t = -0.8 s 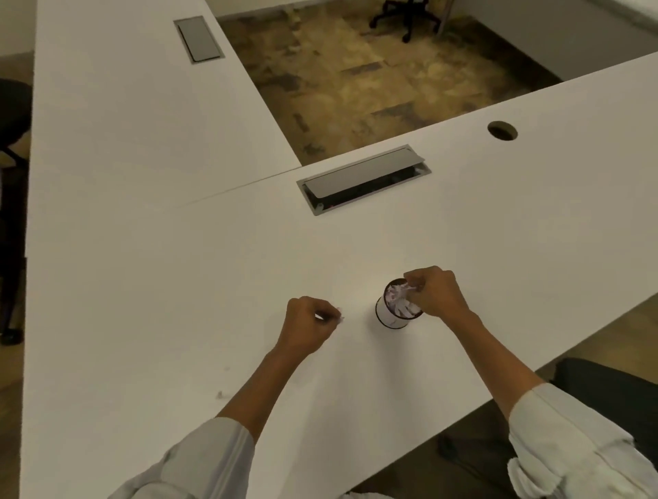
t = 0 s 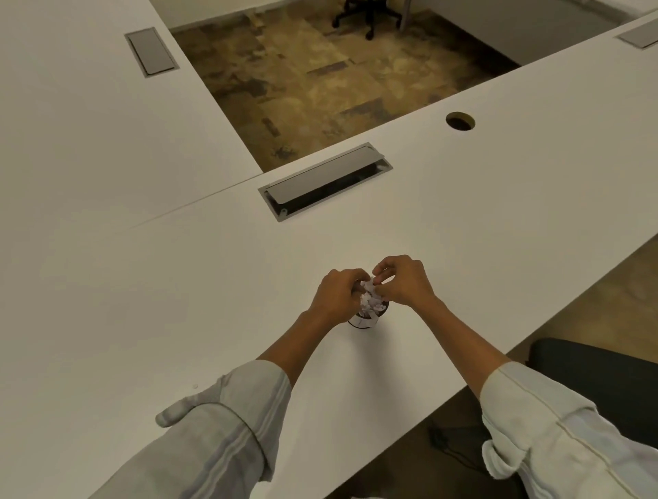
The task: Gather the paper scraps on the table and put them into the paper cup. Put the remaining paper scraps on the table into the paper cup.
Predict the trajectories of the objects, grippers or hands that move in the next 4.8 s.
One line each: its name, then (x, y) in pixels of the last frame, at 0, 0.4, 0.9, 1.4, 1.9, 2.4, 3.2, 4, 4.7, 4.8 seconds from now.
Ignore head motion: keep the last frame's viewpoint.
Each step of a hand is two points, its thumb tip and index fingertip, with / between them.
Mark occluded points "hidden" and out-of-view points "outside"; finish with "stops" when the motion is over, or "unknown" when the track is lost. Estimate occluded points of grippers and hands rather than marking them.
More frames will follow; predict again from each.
small white paper scrap: (195, 387) (195, 387) (195, 387) (195, 387) (185, 427) (219, 415) (277, 362) (371, 288) hidden hidden
small white paper scrap: (184, 429) (184, 429) (184, 429) (184, 429) hidden hidden (274, 365) (332, 316) hidden hidden
left hand: (353, 293)/(367, 280) (314, 299)/(324, 275) (202, 395)/(181, 367) (202, 454)/(177, 417) (179, 468)/(182, 432) (199, 466)/(205, 464) (273, 369)/(275, 363) (343, 309)/(343, 303) (207, 453)/(207, 417) (205, 453)/(212, 424)
right hand: (379, 292)/(375, 278) (377, 277)/(382, 272) (264, 345)/(268, 336) (215, 391)/(193, 371) (196, 445)/(194, 426) (249, 437)/(243, 436) (285, 360)/(280, 362) (385, 288)/(372, 287) (394, 314)/(390, 306) (386, 312)/(384, 308)

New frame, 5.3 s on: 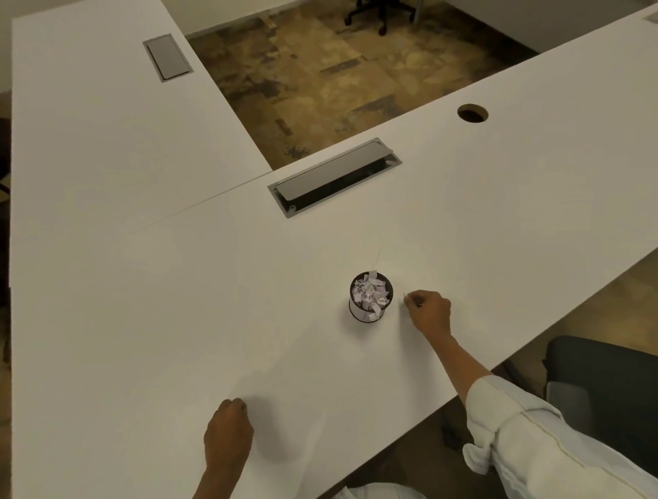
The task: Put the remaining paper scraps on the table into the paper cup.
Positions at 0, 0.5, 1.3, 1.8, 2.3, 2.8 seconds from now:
small white paper scrap: (407, 296) (382, 277) hidden hidden hidden hidden
small white paper scrap: (289, 345) (367, 280) hidden hidden hidden hidden
left hand: (238, 422)/(243, 425) (361, 291)/(368, 287) (360, 320)/(360, 279) (344, 319)/(334, 273) (276, 347)/(265, 305) (256, 363)/(248, 328)
right hand: (406, 299)/(406, 302) (385, 283)/(386, 280) (370, 303)/(394, 277) (381, 279)/(402, 268) (380, 339)/(379, 322) (375, 295)/(375, 293)

